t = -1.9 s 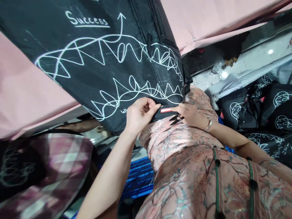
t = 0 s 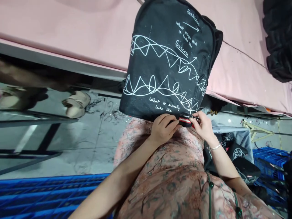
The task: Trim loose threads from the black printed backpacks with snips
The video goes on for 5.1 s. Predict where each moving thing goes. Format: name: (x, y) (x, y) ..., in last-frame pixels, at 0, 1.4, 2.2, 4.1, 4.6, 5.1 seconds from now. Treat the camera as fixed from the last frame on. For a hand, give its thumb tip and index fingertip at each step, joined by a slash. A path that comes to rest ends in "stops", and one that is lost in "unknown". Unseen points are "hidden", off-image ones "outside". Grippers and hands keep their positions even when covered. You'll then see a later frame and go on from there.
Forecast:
black backpack with white Success print: (170, 61) (162, 60) (162, 60) (176, 85) (172, 86) (170, 81)
red-handled thread snips: (194, 118) (196, 118) (194, 117) hidden hidden (180, 141)
left hand: (179, 126)/(180, 123) (179, 124)/(178, 122) (178, 124)/(178, 122) (179, 130)/(182, 125) (183, 129)/(181, 128) (169, 123)/(169, 121)

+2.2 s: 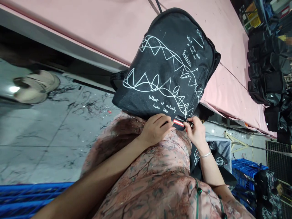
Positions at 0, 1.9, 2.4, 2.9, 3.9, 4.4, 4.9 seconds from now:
black backpack with white Success print: (170, 65) (177, 89) (174, 89) (174, 85) (139, 60) stops
red-handled thread snips: (189, 122) hidden hidden (171, 145) (162, 138) stops
left hand: (173, 127)/(173, 125) (172, 133)/(176, 129) (177, 132)/(175, 131) (165, 125)/(165, 122) (80, 108)/(97, 102) (83, 108)/(100, 102) (81, 109)/(99, 104)

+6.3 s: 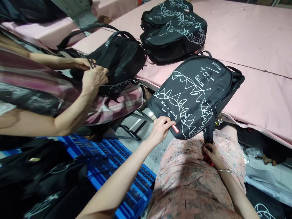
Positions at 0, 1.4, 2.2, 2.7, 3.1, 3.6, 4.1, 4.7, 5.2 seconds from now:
red-handled thread snips: (208, 158) (208, 158) (209, 158) (209, 158) (210, 158) (197, 150) (180, 139) stops
left hand: (166, 126)/(175, 124) (166, 127)/(175, 123) (166, 125)/(167, 120) (177, 123)/(170, 123) (176, 120)/(175, 121) (178, 120)/(176, 120) (177, 120)/(175, 120) (180, 121)/(177, 120) (180, 123)/(176, 122)
right hand: (204, 147)/(204, 150) (204, 147)/(204, 149) (205, 147)/(205, 149) (205, 147)/(205, 149) (206, 147)/(206, 149) (194, 149)/(192, 144) (179, 135)/(175, 128) (181, 137)/(177, 130) (182, 138)/(177, 131)

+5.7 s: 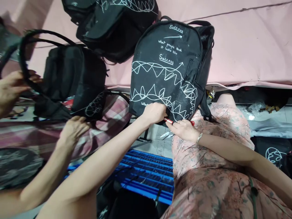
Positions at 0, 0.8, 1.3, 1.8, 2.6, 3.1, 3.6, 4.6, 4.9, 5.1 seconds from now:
red-handled thread snips: (172, 132) (174, 133) (179, 131) (177, 131) (177, 133) (176, 135) (176, 135) (176, 135) (176, 136) (174, 135)
left hand: (165, 114)/(162, 114) (167, 114)/(163, 114) (163, 118)/(166, 116) (163, 122)/(165, 115) (162, 124)/(162, 113) (160, 127)/(162, 113) (160, 126)/(160, 111) (166, 118)/(163, 120) (165, 116)/(163, 117) (164, 114)/(162, 116)

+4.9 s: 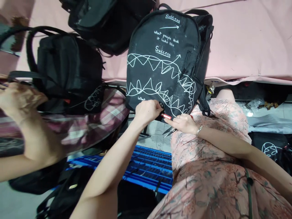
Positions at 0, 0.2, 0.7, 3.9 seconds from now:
black backpack with white Success print: (166, 63) (163, 64) (153, 88) (156, 85)
red-handled thread snips: (173, 129) (171, 128) (168, 131) (197, 129)
left hand: (163, 109)/(160, 111) (161, 107)/(159, 109) (158, 122)/(161, 117) (176, 123)/(180, 119)
right hand: (172, 121)/(164, 120) (172, 122)/(164, 120) (172, 128)/(160, 124) (200, 127)/(190, 122)

